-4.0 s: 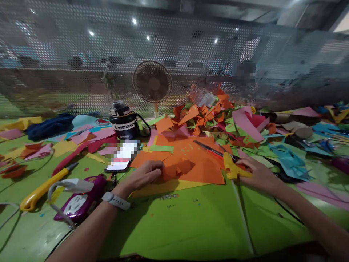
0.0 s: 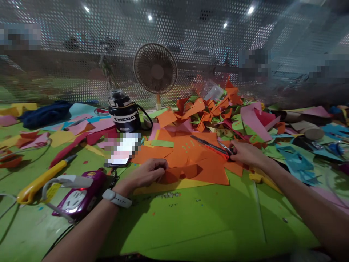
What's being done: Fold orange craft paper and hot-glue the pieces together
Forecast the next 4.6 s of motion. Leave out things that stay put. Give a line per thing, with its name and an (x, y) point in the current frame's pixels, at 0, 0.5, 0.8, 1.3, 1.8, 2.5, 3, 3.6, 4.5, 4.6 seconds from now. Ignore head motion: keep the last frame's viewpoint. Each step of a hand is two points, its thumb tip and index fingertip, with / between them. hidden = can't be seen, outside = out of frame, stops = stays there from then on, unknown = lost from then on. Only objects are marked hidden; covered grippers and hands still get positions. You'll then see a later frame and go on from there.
yellow hot glue gun: (257, 177) (257, 177) (257, 177) (258, 175) (258, 173) (254, 159) (219, 146) (224, 146) (222, 149) (221, 149)
long translucent glue stick: (260, 213) (260, 213) (260, 213) (260, 213) (259, 212) (253, 216) (219, 207) (217, 219) (216, 229) (213, 229)
left hand: (163, 173)/(165, 174) (163, 173)/(165, 174) (163, 173)/(165, 173) (165, 172)/(166, 172) (166, 173)/(166, 172) (167, 165)/(169, 166) (215, 169)/(223, 171) (222, 168)/(218, 174) (220, 171)/(219, 174) (219, 169)/(219, 173)
right hand: (231, 157)/(230, 151) (227, 152)/(224, 147) (216, 151)/(215, 146) (221, 150)/(217, 143) (268, 184)/(262, 174) (255, 169)/(253, 150) (219, 158)/(218, 141) (221, 160)/(226, 142) (221, 162)/(227, 145) (222, 163)/(226, 147)

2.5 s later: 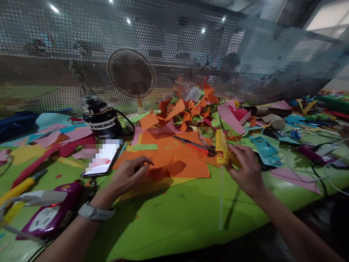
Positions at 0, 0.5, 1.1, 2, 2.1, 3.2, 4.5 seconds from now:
yellow hot glue gun: (222, 149) (189, 141) (192, 140) (192, 143) (192, 144) (192, 145) (228, 156)
long translucent glue stick: (221, 198) (187, 194) (185, 204) (184, 213) (182, 213) (186, 206) (247, 186)
left hand: (150, 166)/(152, 167) (189, 162)/(199, 164) (195, 161)/(193, 167) (195, 163)/(195, 167) (193, 162)/(195, 166) (193, 161)/(195, 169) (160, 184)/(161, 170)
right hand: (229, 159)/(225, 142) (197, 153)/(193, 137) (199, 155)/(200, 137) (200, 157)/(200, 140) (200, 157)/(199, 141) (199, 158)/(198, 141) (235, 160)/(230, 152)

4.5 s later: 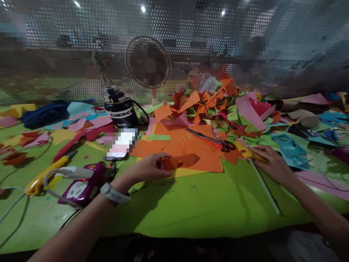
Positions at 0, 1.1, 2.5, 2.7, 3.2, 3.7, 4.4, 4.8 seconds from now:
yellow hot glue gun: (246, 152) (246, 156) (246, 156) (246, 156) (240, 148) (235, 153) stops
long translucent glue stick: (264, 186) (254, 190) (254, 190) (254, 190) (254, 187) (237, 173) stops
left hand: (172, 174)/(173, 160) (169, 169)/(164, 166) (170, 168)/(164, 164) stops
right hand: (251, 158)/(246, 149) (210, 144)/(205, 138) (204, 144)/(203, 135) (237, 147)/(236, 138) (239, 152)/(239, 138) (233, 142)/(235, 134) (235, 150)/(241, 131) (186, 155)/(183, 142)

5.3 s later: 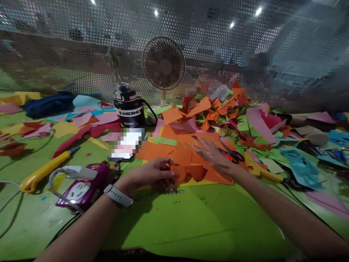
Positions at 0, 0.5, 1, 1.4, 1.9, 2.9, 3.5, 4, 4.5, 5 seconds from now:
folded orange paper piece: (187, 172) (184, 171) (183, 170) (183, 170) (182, 174) (182, 172) (183, 173) (184, 173) (186, 181) (187, 182)
left hand: (180, 175)/(173, 169) (183, 170)/(177, 167) (184, 168)/(177, 167) (183, 168)/(176, 166) (183, 172)/(179, 170) (184, 172)/(180, 170) (182, 171)/(179, 166) (184, 172)/(180, 169) (189, 182)/(182, 175) (190, 183)/(183, 179)
right hand: (198, 152)/(190, 147) (200, 163)/(180, 157) (195, 174)/(178, 162) (196, 171)/(178, 163) (187, 186)/(176, 166) (189, 177)/(176, 166) (194, 177)/(183, 172) (192, 175)/(184, 166) (184, 180)/(185, 178) (183, 178)/(185, 180)

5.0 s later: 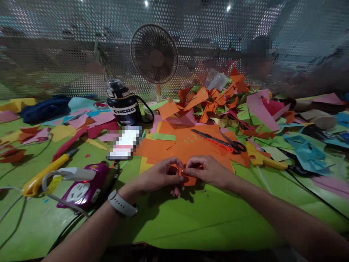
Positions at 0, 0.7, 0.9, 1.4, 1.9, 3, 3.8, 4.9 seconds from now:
left hand: (190, 177)/(182, 173) (189, 173)/(182, 168) (189, 173)/(183, 170) (190, 172)/(183, 170) (187, 171)/(184, 177) (187, 175)/(184, 180) (186, 177)/(183, 175) (184, 169)/(183, 172)
right hand: (182, 172)/(185, 174) (188, 167)/(186, 169) (188, 169)/(187, 170) (188, 168)/(187, 169) (188, 170)/(187, 171) (188, 174)/(188, 175) (188, 171)/(188, 171) (189, 166)/(186, 166)

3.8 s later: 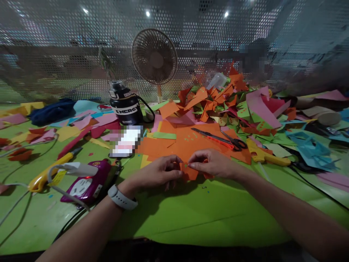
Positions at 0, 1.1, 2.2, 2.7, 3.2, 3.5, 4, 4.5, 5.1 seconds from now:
yellow hot glue gun: (262, 156) (262, 156) (258, 152) (279, 141) (203, 160) (204, 162) (206, 165) stops
folded orange paper piece: (188, 172) (186, 166) (187, 161) (186, 161) (181, 162) stops
long translucent glue stick: (264, 173) (264, 173) (277, 192) (344, 194) (273, 176) (270, 187) (273, 190) stops
left hand: (186, 173)/(183, 171) (184, 165)/(183, 168) (180, 161)/(176, 162) (179, 160)/(175, 162) (175, 158)/(176, 161) (170, 159)/(176, 155) (175, 158)/(173, 161) stops
right hand: (188, 166)/(188, 168) (189, 162)/(186, 163) (269, 161)/(254, 148) (273, 147)/(268, 144) (200, 167)/(199, 162) (201, 169)/(200, 164) (202, 173)/(201, 166) stops

